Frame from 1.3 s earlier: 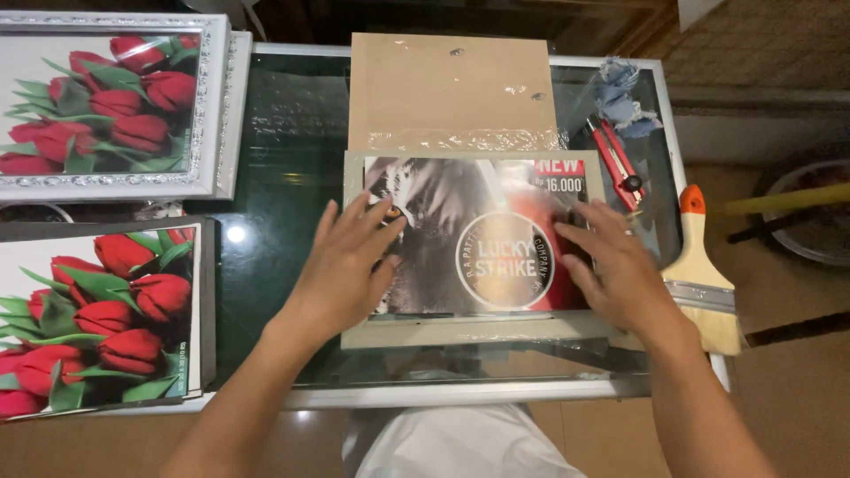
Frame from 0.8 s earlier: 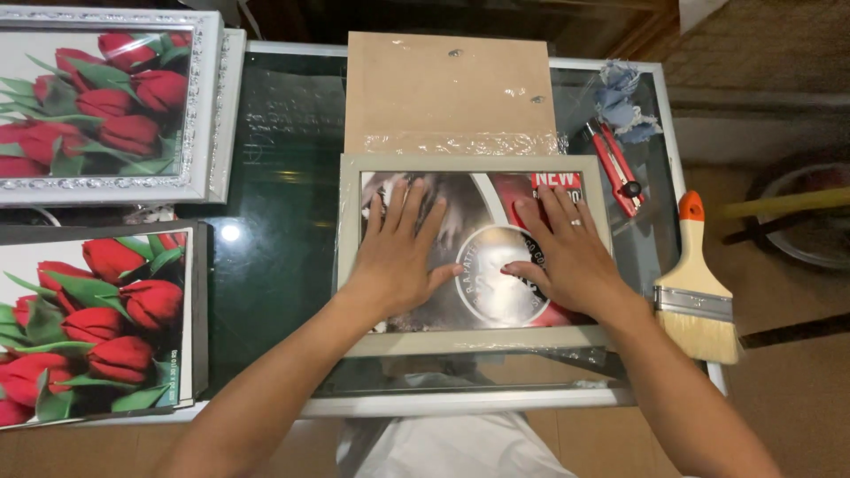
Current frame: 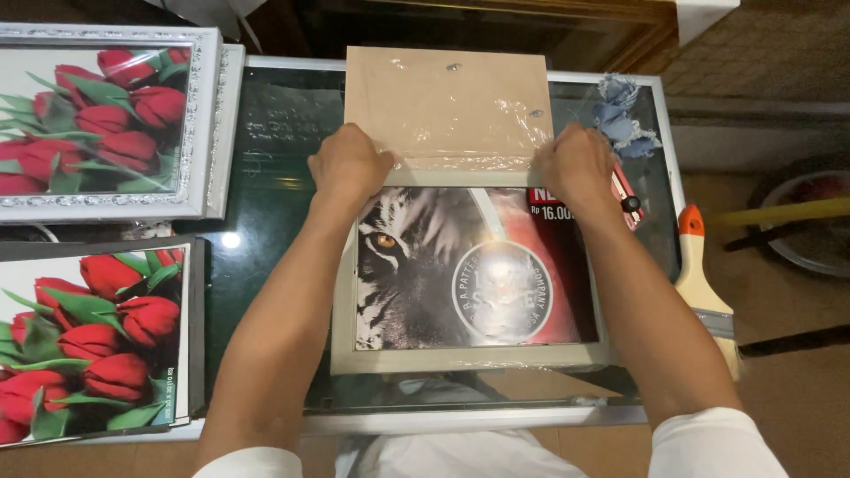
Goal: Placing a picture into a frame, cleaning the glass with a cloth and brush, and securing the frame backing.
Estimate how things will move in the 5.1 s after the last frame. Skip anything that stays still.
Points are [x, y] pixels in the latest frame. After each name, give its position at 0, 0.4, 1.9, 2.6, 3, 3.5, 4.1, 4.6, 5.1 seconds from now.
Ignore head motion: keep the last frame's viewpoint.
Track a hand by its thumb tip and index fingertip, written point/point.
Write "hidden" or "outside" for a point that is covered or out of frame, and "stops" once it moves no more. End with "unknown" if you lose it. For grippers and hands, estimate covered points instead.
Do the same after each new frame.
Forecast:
brown backing board: [448, 112] [448, 112] [448, 112] [450, 108] [472, 48] [418, 97] [476, 205] [478, 249] [469, 262]
clear plastic film: [462, 133] [463, 124] [471, 267] [466, 269] [466, 269] [466, 269] [466, 269] [466, 269] hidden
left hand: [389, 161]/[365, 153] [395, 121]/[367, 86] [410, 375]/[414, 324] [506, 368]/[499, 317] [505, 366]/[499, 318] [508, 369]/[518, 325] [507, 364]/[501, 329] [494, 372]/[498, 336] [492, 372]/[493, 354]
right hand: [548, 148]/[560, 149] [556, 125]/[555, 108] [573, 352]/[571, 324] [466, 98]/[489, 62] [517, 10]/outside [498, 54]/[507, 81] [530, 159]/[531, 162] [526, 335]/[477, 279] [535, 342]/[485, 304]

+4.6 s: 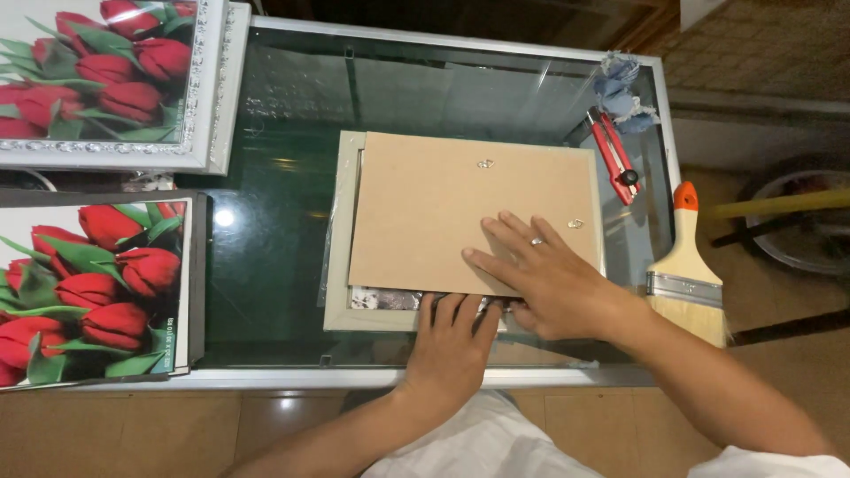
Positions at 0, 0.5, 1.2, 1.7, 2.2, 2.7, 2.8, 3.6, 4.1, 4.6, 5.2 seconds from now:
brown backing board: [475, 216] [467, 228] stops
left hand: [487, 335]/[493, 300] [485, 337]/[486, 319] [406, 303]/[371, 247] [396, 295]/[366, 250] [382, 151]/[384, 147] [376, 161]/[371, 160] [349, 191]/[343, 195] [332, 208]/[322, 221] [341, 224]/[332, 235] [385, 298]/[382, 296] [387, 293]/[383, 302]
right hand: [520, 302]/[474, 245] [528, 308]/[480, 269] [520, 311]/[551, 248] [521, 305]/[544, 249] [537, 160]/[541, 159] [551, 174]/[558, 168] [571, 204]/[581, 202] [584, 223]/[590, 239] [580, 231]/[584, 253] [543, 303]/[538, 303] [539, 300]/[539, 307]

